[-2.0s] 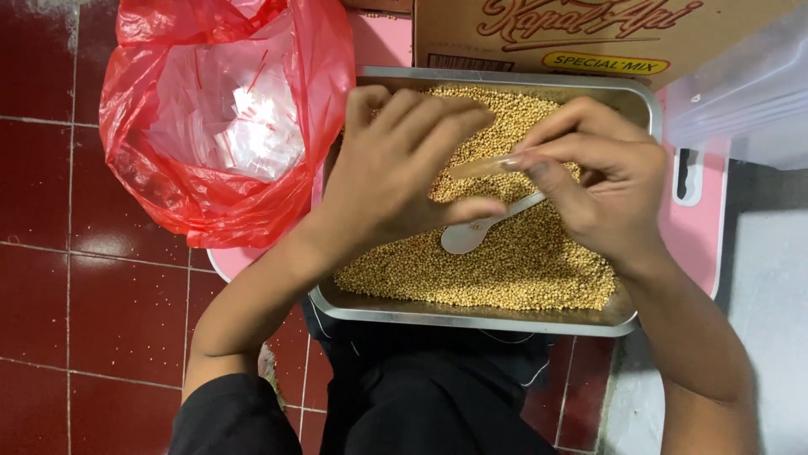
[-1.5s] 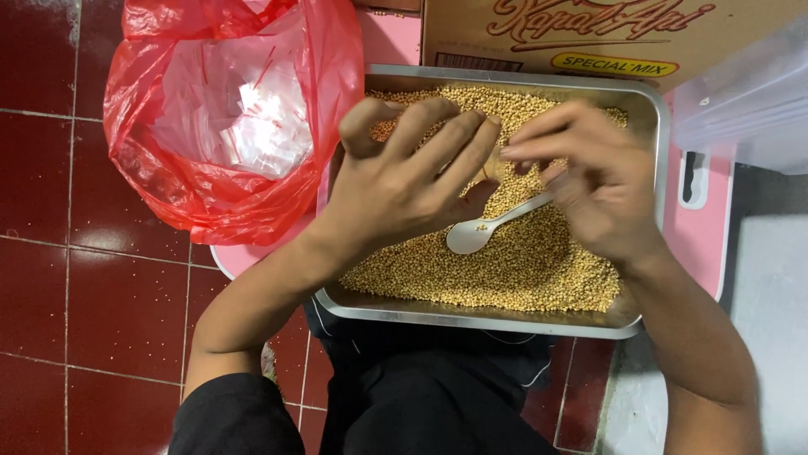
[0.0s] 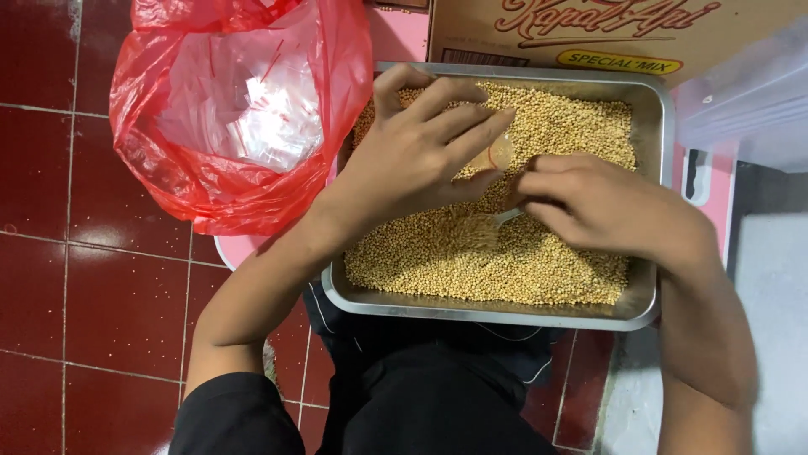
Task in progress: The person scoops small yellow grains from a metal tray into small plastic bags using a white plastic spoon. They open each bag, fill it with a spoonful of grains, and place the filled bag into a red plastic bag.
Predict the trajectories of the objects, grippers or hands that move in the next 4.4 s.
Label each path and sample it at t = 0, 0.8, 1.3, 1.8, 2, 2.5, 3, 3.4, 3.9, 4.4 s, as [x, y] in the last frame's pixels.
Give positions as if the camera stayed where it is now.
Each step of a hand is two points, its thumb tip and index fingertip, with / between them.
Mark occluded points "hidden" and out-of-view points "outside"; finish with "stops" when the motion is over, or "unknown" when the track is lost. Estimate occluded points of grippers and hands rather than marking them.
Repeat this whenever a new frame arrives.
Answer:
white plastic spoon: [508, 215] [575, 147] [583, 139] [585, 135] [587, 134] [506, 210] [498, 209] stops
small clear zip bag: [492, 154] [481, 177] [483, 170] [486, 163] [485, 162] [495, 150] [501, 187] [498, 166] [503, 155] [496, 174]
left hand: [504, 162]/[507, 116] [498, 195]/[500, 152] [508, 184]/[505, 140] [508, 182]/[520, 123] [507, 180]/[519, 123] [504, 180]/[530, 118] [502, 207]/[533, 168] [501, 188]/[522, 144] [505, 165]/[503, 150] [501, 167]/[485, 169]
right hand: [531, 210]/[529, 217] [614, 135]/[591, 133] [624, 124]/[599, 120] [626, 119]/[609, 114] [630, 118]/[612, 114] [556, 207]/[544, 209] [516, 200]/[499, 182] [522, 170]/[507, 163] [508, 153]/[516, 136] [514, 167]/[511, 162]

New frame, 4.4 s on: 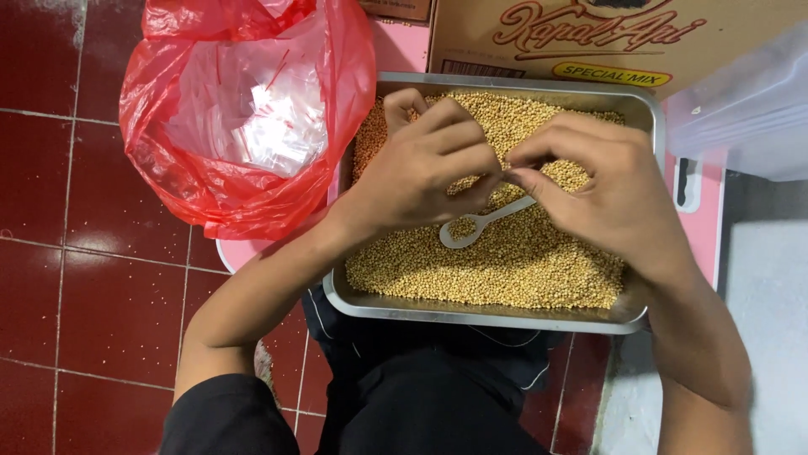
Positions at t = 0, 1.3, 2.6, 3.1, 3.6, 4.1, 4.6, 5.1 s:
small clear zip bag: [497, 177] [502, 195] hidden hidden hidden hidden hidden hidden
small clear zip bag: hidden hidden hidden hidden [246, 121] [220, 83] [530, 150] [520, 171]
left hand: [502, 171]/[486, 172] [511, 181]/[495, 181] [262, 122]/[266, 105] [265, 112]/[268, 109] [299, 135]/[258, 128] [255, 75]/[250, 78] [548, 178]/[550, 148] [518, 168]/[511, 173]
right hand: [514, 171]/[512, 165] [521, 177]/[516, 181] unknown

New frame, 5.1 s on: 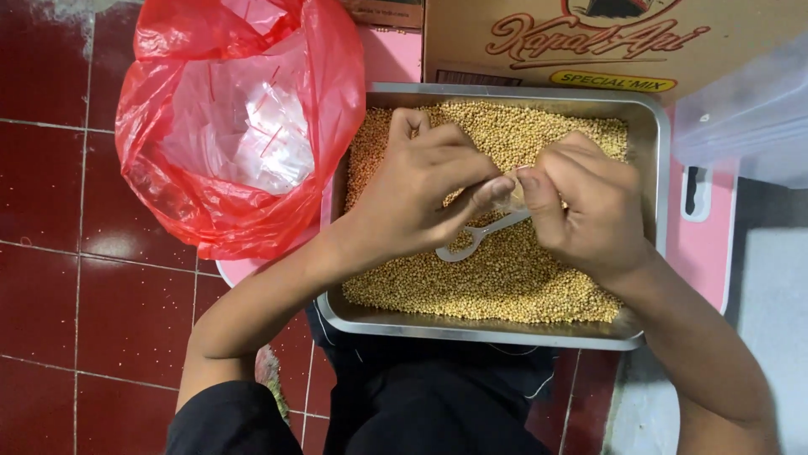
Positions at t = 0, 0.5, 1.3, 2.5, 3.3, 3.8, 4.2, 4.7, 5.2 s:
white plastic spoon: [494, 226] [494, 226] [494, 226] [493, 204] [542, 212] [570, 170] [568, 169] [568, 172] [578, 169]
small clear zip bag: [510, 192] [507, 186] [486, 203] [467, 154] [473, 184] [478, 193] [479, 192] [480, 194] [486, 187]
left hand: [505, 191]/[500, 194] [499, 192]/[496, 171] [490, 191]/[501, 204] [478, 167]/[492, 133] [484, 208]/[491, 164] [498, 226]/[482, 185] [502, 222]/[469, 186] [500, 225]/[479, 190] [497, 211]/[475, 176]
right hand: [521, 169]/[544, 206] [531, 200]/[525, 172] [498, 211]/[500, 198] [524, 215]/[508, 202] [572, 205]/[558, 203] [612, 154]/[597, 154] [604, 152]/[603, 150] [597, 161]/[607, 152] [606, 162]/[608, 152]

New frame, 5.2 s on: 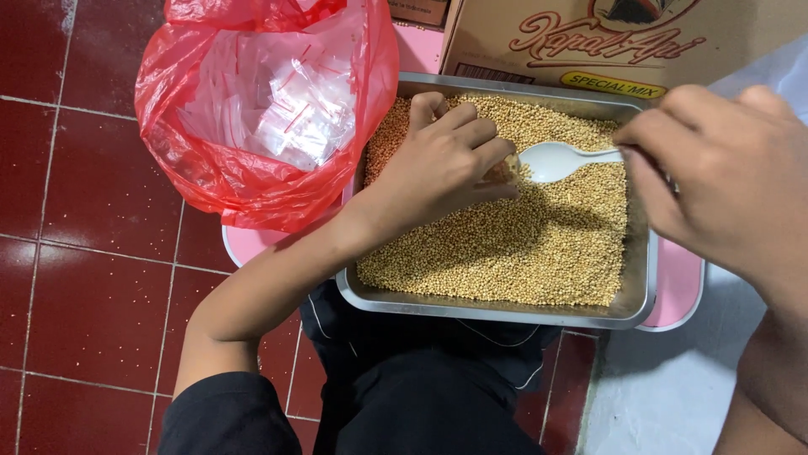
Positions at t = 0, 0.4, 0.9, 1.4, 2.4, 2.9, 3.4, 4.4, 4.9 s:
white plastic spoon: [590, 157] [525, 220] [518, 209] stops
small clear zip bag: [505, 171] [519, 142] [518, 187] [512, 184] [516, 165] hidden hidden hidden hidden
small clear zip bag: hidden hidden hidden hidden hidden hidden hidden [520, 132] [519, 161]
left hand: [514, 193]/[496, 159] [521, 159]/[546, 130] [523, 206]/[536, 187] [521, 205]/[538, 185] [517, 165]/[506, 152] [433, 91]/[452, 67] [307, 134]/[305, 111] [564, 152]/[571, 111] [541, 153]/[542, 130]
right hand: [619, 148]/[621, 140] [545, 226]/[539, 217] [522, 205]/[513, 185] [529, 205]/[510, 194] [523, 163]/[525, 156] unknown

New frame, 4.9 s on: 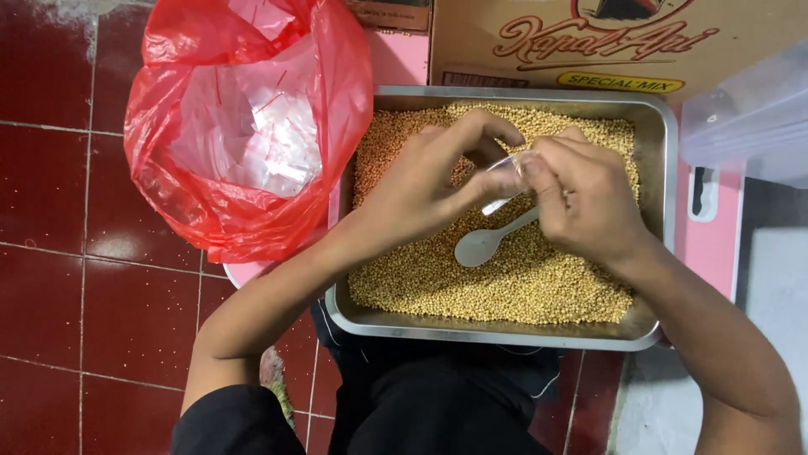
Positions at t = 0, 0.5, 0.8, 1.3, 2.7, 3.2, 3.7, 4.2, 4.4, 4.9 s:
white plastic spoon: [511, 227] [511, 227] [511, 227] [511, 227] [490, 204] [446, 240] [561, 209] [567, 183] stops
small clear zip bag: [505, 181] [509, 171] [502, 186] [544, 154] [485, 167] [471, 163] [463, 189] [480, 198] stops
left hand: [519, 178]/[523, 151] [509, 187]/[514, 179] [517, 231]/[531, 189] [496, 177]/[510, 116] [510, 197]/[503, 136] [498, 177]/[492, 124] [469, 198]/[465, 176] [491, 208]/[475, 190] [493, 211]/[480, 189] [501, 219]/[488, 187]
right hand: [528, 164]/[536, 193] [576, 157]/[555, 151] [520, 191]/[529, 175] [583, 142]/[589, 153] [549, 188]/[539, 185] [461, 241]/[440, 240] [604, 202]/[575, 197] [615, 174]/[585, 169] [623, 176]/[588, 167] [635, 173]/[596, 163]

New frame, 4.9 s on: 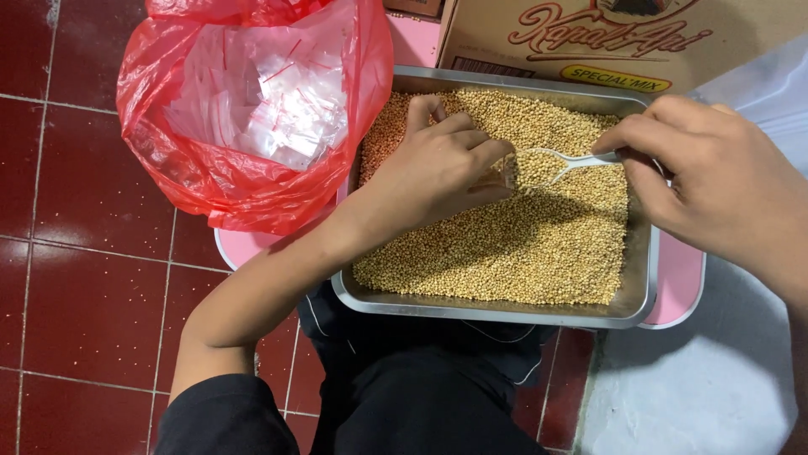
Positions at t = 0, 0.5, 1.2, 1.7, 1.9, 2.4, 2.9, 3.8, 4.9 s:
white plastic spoon: [579, 162] [580, 165] [593, 154] [546, 208] stops
small clear zip bag: [497, 176] [500, 175] [500, 172] [495, 152] [507, 154] [517, 162] [517, 178] [518, 153] [525, 164]
left hand: [510, 197]/[501, 166] [509, 201]/[504, 158] [515, 187]/[502, 153] [510, 173]/[521, 133] [516, 181]/[531, 135] [517, 196]/[532, 150] [519, 197]/[542, 135] [503, 165]/[516, 142] [523, 163]/[512, 154]
right hand: [636, 157]/[601, 146] [626, 161]/[599, 148] [650, 143]/[616, 138] [587, 210]/[563, 196] [582, 162]/[564, 147] [566, 178]/[531, 165] [536, 189]/[527, 169] [523, 167]/[535, 123] [525, 161]/[534, 156]

